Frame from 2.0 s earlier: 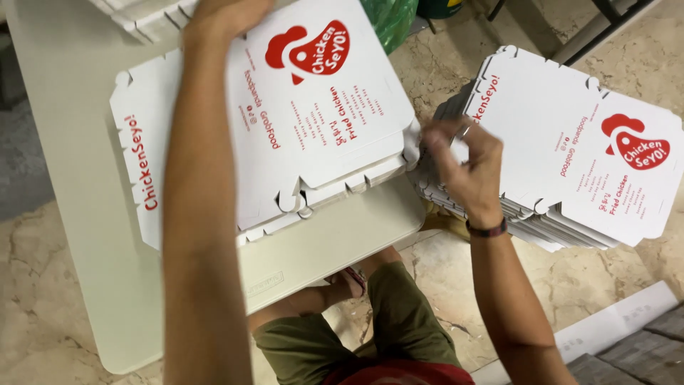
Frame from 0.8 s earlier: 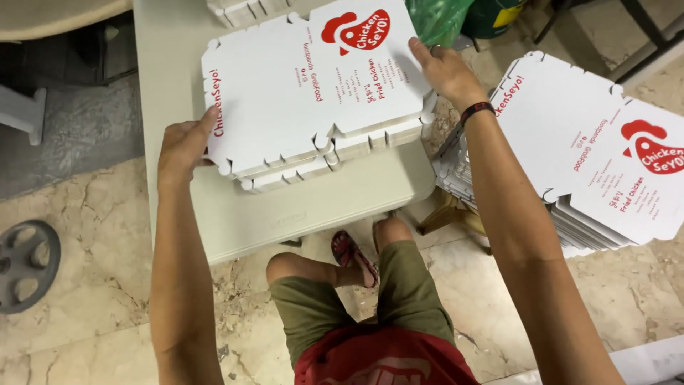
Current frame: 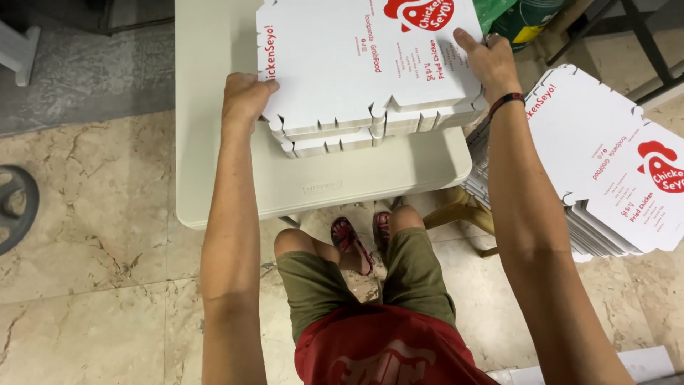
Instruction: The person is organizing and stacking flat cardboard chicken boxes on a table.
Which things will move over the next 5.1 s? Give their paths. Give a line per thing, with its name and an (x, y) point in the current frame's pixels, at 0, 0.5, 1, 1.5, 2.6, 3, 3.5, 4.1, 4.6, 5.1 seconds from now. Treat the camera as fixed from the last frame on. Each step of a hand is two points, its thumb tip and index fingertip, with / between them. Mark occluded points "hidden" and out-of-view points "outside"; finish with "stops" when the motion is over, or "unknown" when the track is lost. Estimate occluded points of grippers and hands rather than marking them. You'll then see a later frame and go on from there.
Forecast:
left hand: (274, 87)/(279, 86) (290, 125)/(252, 85) (294, 142)/(262, 90) (294, 139)/(260, 90) (293, 142)/(276, 98) (299, 150)/(273, 109) (298, 145)/(271, 108) (281, 143)/(261, 115) (246, 134)/(234, 109) (256, 134)/(220, 115)
right hand: (456, 30)/(476, 40) (484, 44)/(485, 39) (482, 53)/(480, 70) (487, 51)/(489, 76) (500, 60)/(488, 47) (479, 90)/(479, 83) (480, 87)/(474, 78) (588, 154)/(580, 168) (656, 205)/(680, 223) (657, 206)/outside

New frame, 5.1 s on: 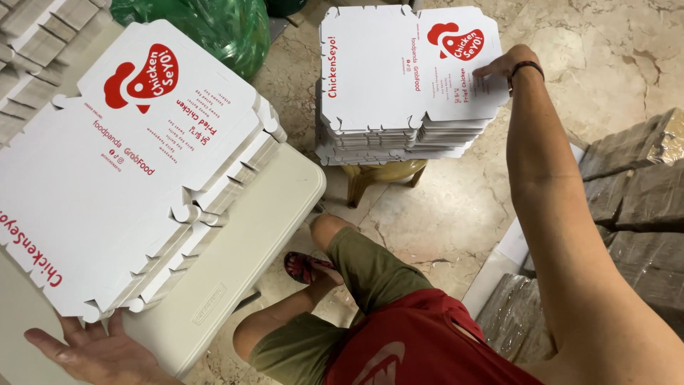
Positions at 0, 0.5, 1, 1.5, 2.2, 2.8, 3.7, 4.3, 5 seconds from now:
bundle of flat white chicken boxes: (415, 68) (424, 70) (405, 134) (379, 220) (150, 260) (137, 279) (97, 310) (130, 276) (316, 382)
left hand: (63, 351)/(29, 339) (70, 359)/(31, 358) (333, 159)/(362, 151) (247, 306)/(225, 266) outside outside outside outside outside
right hand: (472, 75)/(502, 73) (496, 60)/(488, 53) unknown

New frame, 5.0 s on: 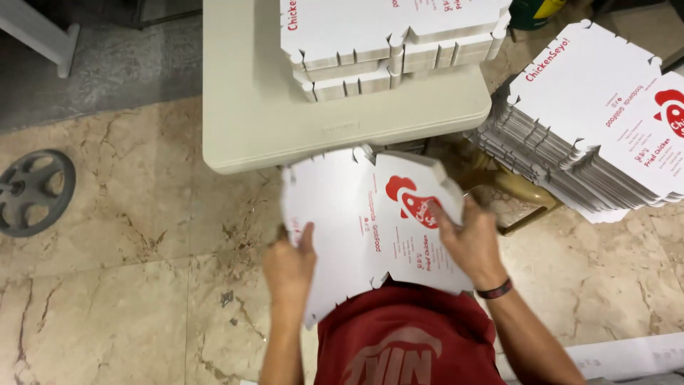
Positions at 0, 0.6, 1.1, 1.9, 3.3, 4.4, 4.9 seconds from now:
bundle of flat white chicken boxes: (374, 230) (373, 240) (374, 238) (382, 231) (382, 231) (372, 237) (378, 243)
left hand: (315, 228)/(301, 242) (306, 230)/(306, 228) (312, 215)/(309, 221) (455, 26)/outside (444, 28)/(462, 14) (308, 230)/(300, 231) (304, 249)/(308, 240)
right hand: (420, 206)/(445, 211) (395, 169)/(404, 159) (389, 168)/(403, 167) (492, 33)/(498, 21) (483, 39)/(492, 31) (387, 179)/(408, 173) (387, 182)/(408, 177)

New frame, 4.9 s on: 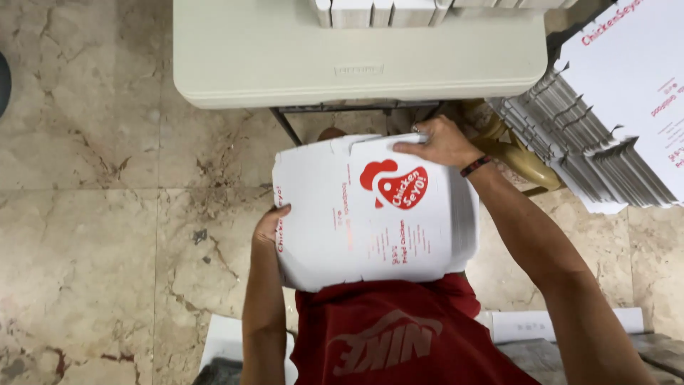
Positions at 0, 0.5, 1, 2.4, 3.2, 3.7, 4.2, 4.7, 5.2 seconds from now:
bundle of flat white chicken boxes: (372, 212) (358, 204) (354, 225) (345, 236) (340, 245) (340, 240) stops
left hand: (291, 208)/(295, 197) (265, 201)/(268, 187) (333, 153)/(319, 176) (273, 175)/(265, 208) (250, 190)/(253, 221) (259, 188)/(255, 222) stops
right hand: (400, 152)/(425, 149) (393, 172)/(426, 156) (350, 210)/(391, 193) (514, 204)/(487, 198) (430, 271)/(431, 270) (431, 248)/(417, 234) (427, 262)/(421, 237) (412, 274)/(409, 238) (415, 262)/(408, 231)

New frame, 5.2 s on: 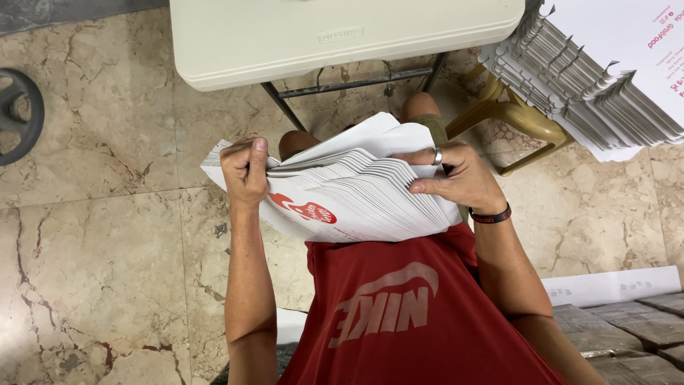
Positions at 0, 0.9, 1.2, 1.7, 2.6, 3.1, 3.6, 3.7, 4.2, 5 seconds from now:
bundle of flat white chicken boxes: (337, 187) (333, 188) (335, 187) (334, 187) (331, 186) (325, 186) (326, 183) (327, 183) (329, 183) (322, 183)
right hand: (403, 189)/(394, 161) (400, 199)/(395, 150) (401, 192)/(394, 150) (400, 187)/(389, 152) (394, 175)/(393, 147) (395, 171)/(377, 146) (382, 196)/(380, 148) (384, 196)/(382, 148) (382, 169)/(381, 144) (373, 198)/(369, 150)

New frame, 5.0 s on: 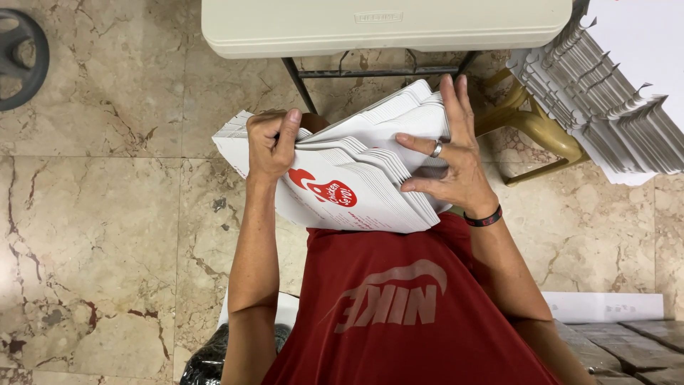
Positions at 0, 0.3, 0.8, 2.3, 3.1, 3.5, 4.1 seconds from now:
left hand: (296, 110)/(285, 148) (296, 109)/(285, 148) (297, 99)/(287, 142) (303, 111)/(289, 146) (307, 110)/(290, 145) (307, 109)/(290, 145) (311, 104)/(297, 141)
right hand: (396, 188)/(398, 138) (398, 183)/(399, 138) (398, 142)/(398, 122) (399, 162)/(400, 138) (392, 186)/(393, 139) (393, 180)/(394, 139) (395, 161)/(396, 141)

